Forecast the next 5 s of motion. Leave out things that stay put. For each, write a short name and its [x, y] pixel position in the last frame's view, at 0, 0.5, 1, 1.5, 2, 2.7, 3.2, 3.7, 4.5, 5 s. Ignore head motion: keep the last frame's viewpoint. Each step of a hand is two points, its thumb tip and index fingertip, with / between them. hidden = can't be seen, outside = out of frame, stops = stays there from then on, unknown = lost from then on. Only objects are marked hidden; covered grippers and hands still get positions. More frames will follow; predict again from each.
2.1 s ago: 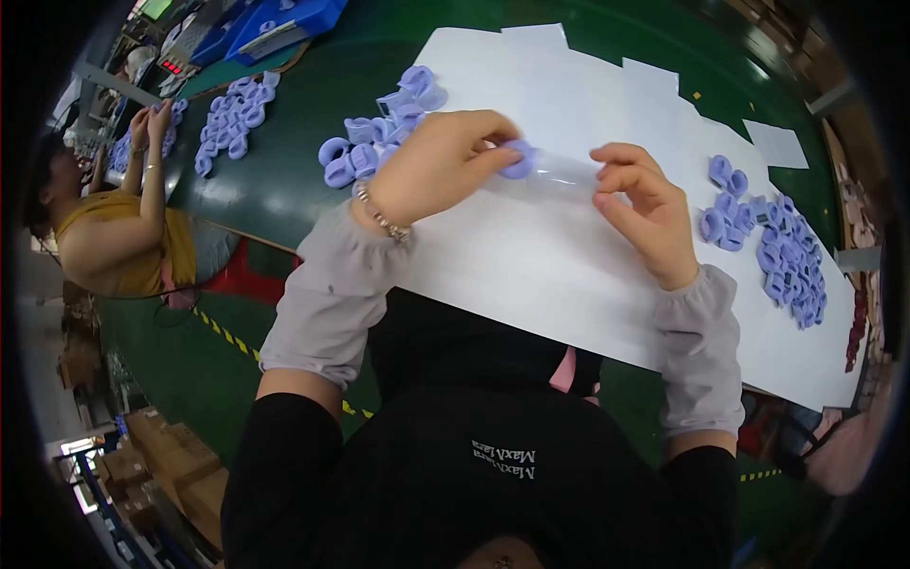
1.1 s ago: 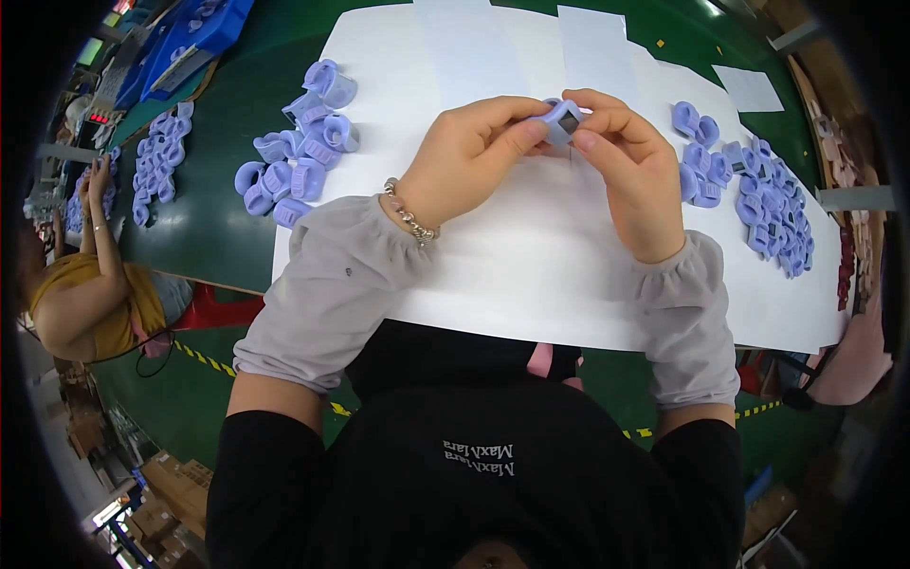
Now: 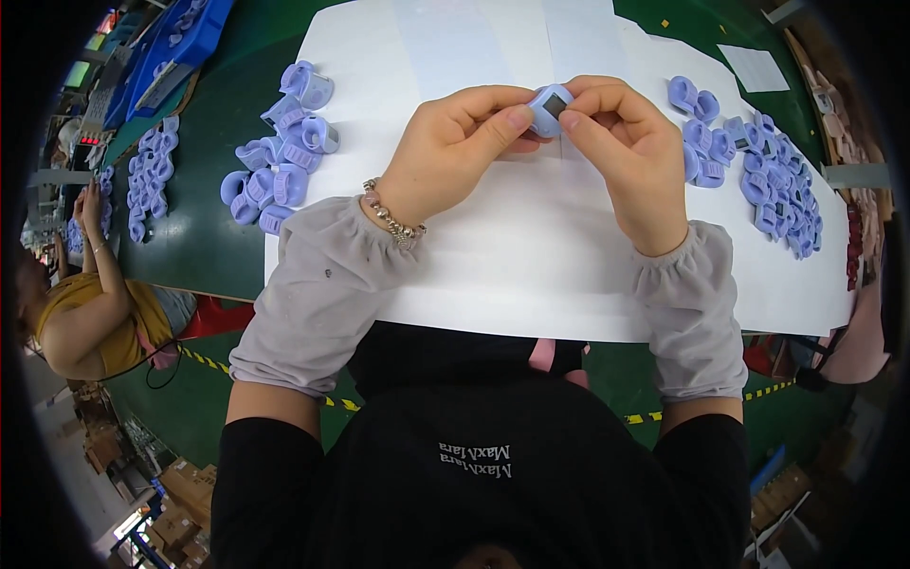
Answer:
lavender digital ring watch: [550, 110] [554, 115] [543, 106] [546, 100] [551, 105] [692, 61] [679, 92] stops
lavender digital ring watch: [299, 78] [299, 78] [299, 78] [299, 78] [299, 78] [390, 60] [487, 58] [545, 100] [440, 29] [480, 72]
glossy protective film sheet: [458, 43] [458, 43] [458, 43] [458, 43] [458, 43] [458, 43] [458, 43] [458, 43] [458, 43] [439, 47]
left hand: [522, 113]/[539, 102] [525, 122]/[541, 106] [531, 132]/[544, 103] [528, 120]/[543, 100] [534, 123]/[549, 104] [352, 45]/[329, 48] [453, 64]/[465, 63] [518, 121]/[558, 108] [444, 44]/[468, 36] [494, 134]/[482, 86]

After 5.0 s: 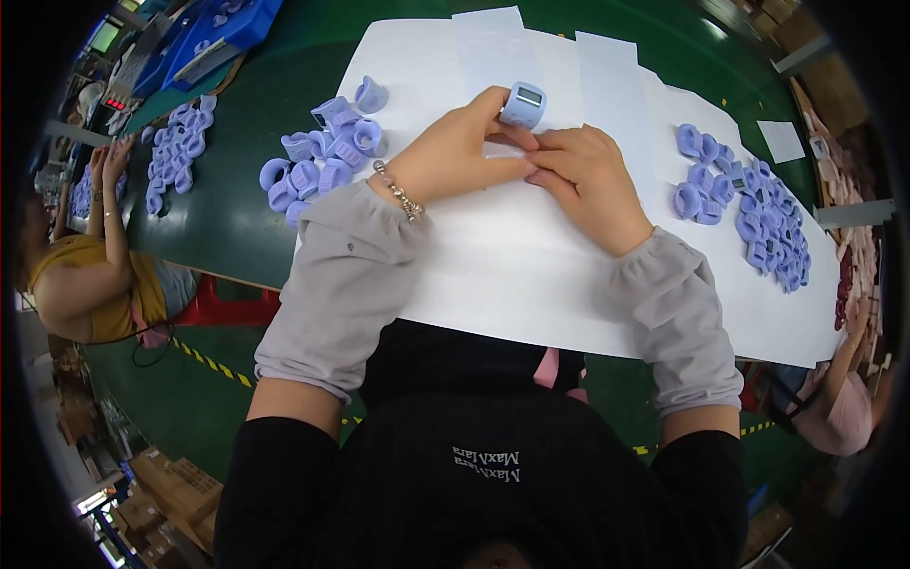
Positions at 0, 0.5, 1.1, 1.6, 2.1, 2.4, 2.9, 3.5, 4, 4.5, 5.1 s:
lavender digital ring watch: [523, 105] [541, 139] [529, 103] [535, 109] [567, 142] [569, 142] [569, 142] [570, 146] [732, 121] hidden hidden
lavender digital ring watch: [371, 95] [371, 95] [371, 95] [371, 95] [371, 95] [371, 95] [371, 95] [371, 95] [463, 101] [565, 121] [563, 125]
glossy protective film sheet: [500, 78] [504, 86] [504, 81] [502, 80] [514, 92] stops
left hand: [528, 161]/[521, 117] [525, 183]/[534, 137] [535, 150]/[526, 118] [535, 156]/[529, 119] [547, 160]/[558, 141] [549, 162]/[561, 144] [550, 164]/[561, 144] [546, 167]/[561, 145] [435, 76]/[410, 65] [543, 132]/[543, 112] [548, 144]/[563, 127]
right hand: [541, 177]/[538, 159] [555, 177]/[554, 167] [575, 155]/[570, 143] [571, 164]/[574, 156] [589, 161]/[589, 155] [584, 162]/[586, 157] [582, 163]/[584, 155] [577, 159]/[579, 131] [709, 125]/[666, 93] [583, 153]/[579, 101] [579, 162]/[576, 105]

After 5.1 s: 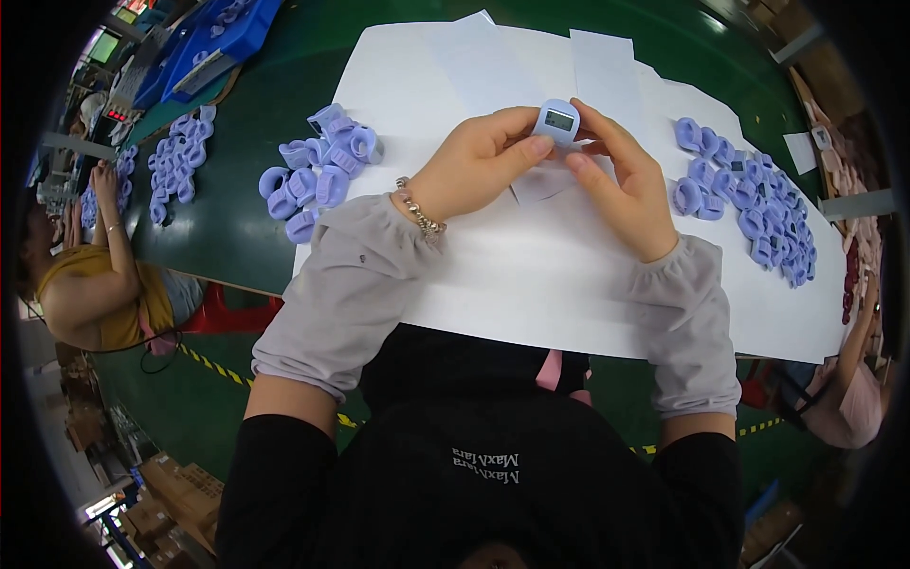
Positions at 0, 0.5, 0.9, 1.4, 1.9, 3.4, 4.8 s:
lavender digital ring watch: [557, 124] [506, 86] [517, 86] [533, 99] [526, 99] [563, 135] hidden
glossy protective film sheet: [492, 83] [493, 111] [529, 116] [516, 77] [514, 75] [525, 110] [525, 110]
left hand: [543, 144]/[558, 126] [519, 109]/[519, 97] [525, 157]/[529, 87] [544, 149]/[528, 97] [533, 133]/[524, 95] [553, 161]/[555, 135] [530, 146]/[515, 139]
right hand: [574, 161]/[570, 103] [556, 174]/[550, 155] [571, 152]/[568, 136] [572, 148]/[569, 130] [569, 154]/[566, 142] [580, 153]/[584, 147] [577, 172]/[562, 119]

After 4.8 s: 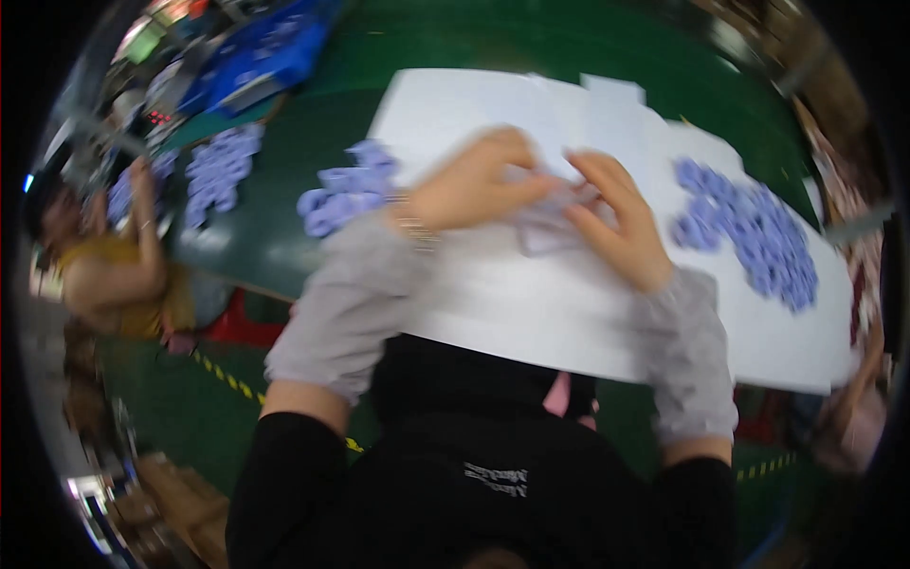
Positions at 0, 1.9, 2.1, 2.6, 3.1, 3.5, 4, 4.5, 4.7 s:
lavender digital ring watch: hidden [589, 173] [563, 150] [552, 132] [577, 159] [576, 164] [595, 182] stops
glossy protective film sheet: [523, 121] [523, 121] [523, 121] [551, 181] [553, 134] [545, 133] [548, 144] stops
left hand: [549, 188]/[537, 182] [582, 190]/[596, 176] [561, 160]/[570, 163] [558, 149]/[561, 144] [578, 197]/[570, 162] [576, 197]/[572, 164] [593, 205]/[590, 182] stops
right hand: [589, 211]/[577, 165] [602, 201]/[601, 162] [612, 204]/[611, 199] [589, 216]/[581, 188] [605, 194]/[601, 175] [606, 196]/[605, 185] [616, 195]/[617, 187] [611, 200]/[613, 193] [610, 199]/[613, 193]

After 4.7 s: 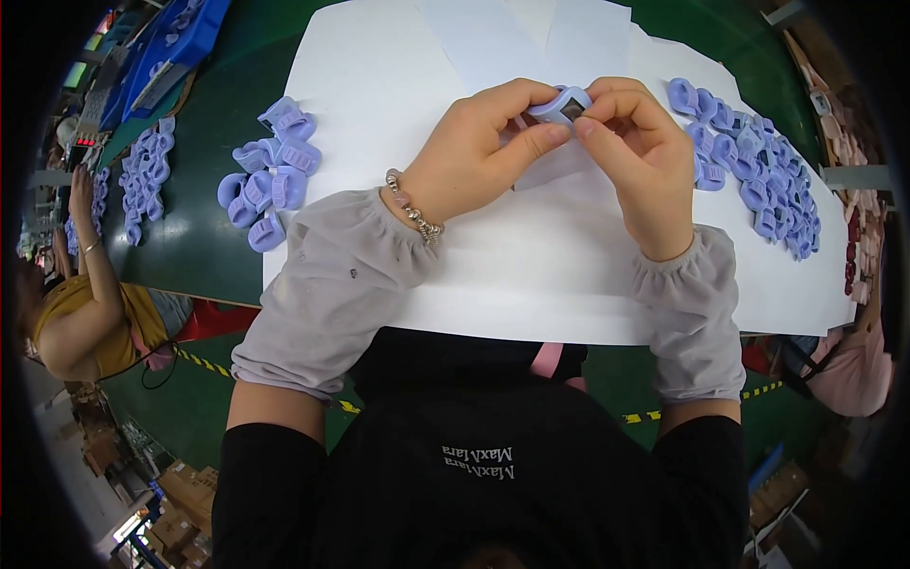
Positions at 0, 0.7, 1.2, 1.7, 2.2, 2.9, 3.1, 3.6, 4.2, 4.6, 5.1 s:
lavender digital ring watch: [280, 115] [280, 115] [335, 97] [411, 82] [567, 106] [538, 77] [536, 77] [534, 76] [517, 57] [523, 62] [560, 108]
glossy protective film sheet: [492, 63] [492, 63] [492, 63] [492, 63] [492, 63] [489, 57] [486, 57] [488, 53] [492, 44] [493, 44] [510, 77]
left hand: [559, 135]/[559, 108] [562, 145]/[566, 116] [367, 86]/[352, 47] [408, 66]/[413, 59] [550, 118]/[563, 109] [531, 102]/[544, 89] [528, 103]/[539, 92] [533, 106]/[538, 82] [536, 105]/[528, 66] [538, 106]/[531, 69] [548, 133]/[553, 117]
right hand: [586, 128]/[588, 119] [577, 122]/[570, 96] [767, 103]/[699, 45] [599, 104]/[579, 77] [565, 137]/[568, 69] [565, 174]/[554, 131] [560, 169]/[554, 129] [562, 159]/[560, 123] [576, 125]/[567, 100] [576, 127]/[577, 116] [588, 127]/[587, 114]

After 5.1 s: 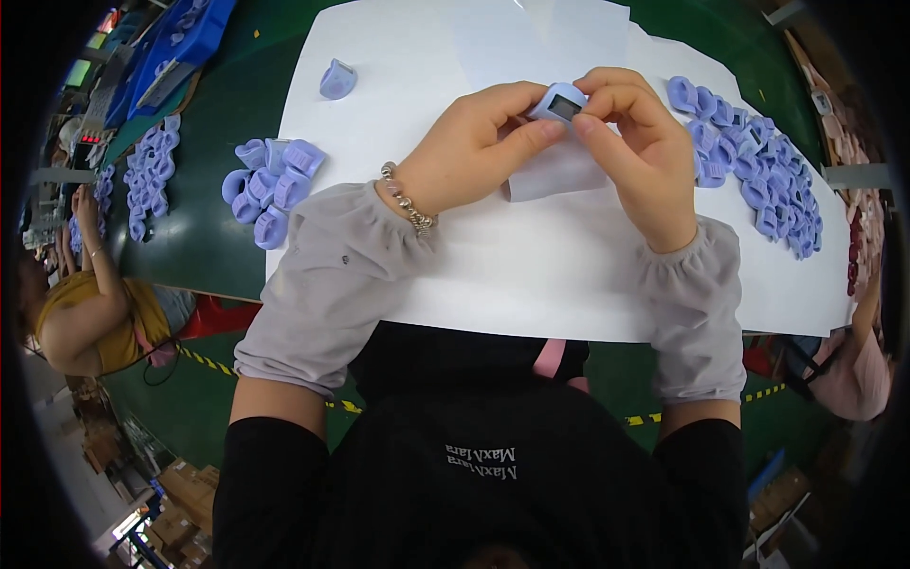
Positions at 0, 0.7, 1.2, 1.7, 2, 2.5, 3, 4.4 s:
lavender digital ring watch: [560, 105] [563, 107] [565, 108] [567, 106] [510, 64] hidden hidden hidden
lavender digital ring watch: [337, 80] [337, 80] [337, 80] [337, 80] [337, 80] [340, 75] [551, 91] [521, 60]
glossy protective film sheet: [515, 74] [515, 74] [515, 74] [515, 74] [515, 74] [515, 74] [515, 74] [500, 45]
left hand: [549, 131]/[555, 115] [557, 133]/[562, 115] [558, 135]/[564, 118] [554, 145]/[551, 104] [496, 94]/[501, 60] [357, 80]/[325, 78] [539, 109]/[556, 97] [539, 110]/[534, 68]
right hand: [588, 124]/[588, 112] [583, 126]/[584, 113] [583, 124]/[584, 110] [582, 113]/[558, 104] [576, 116]/[573, 59] [708, 91]/[657, 38] [568, 130]/[556, 66] [573, 121]/[568, 102]

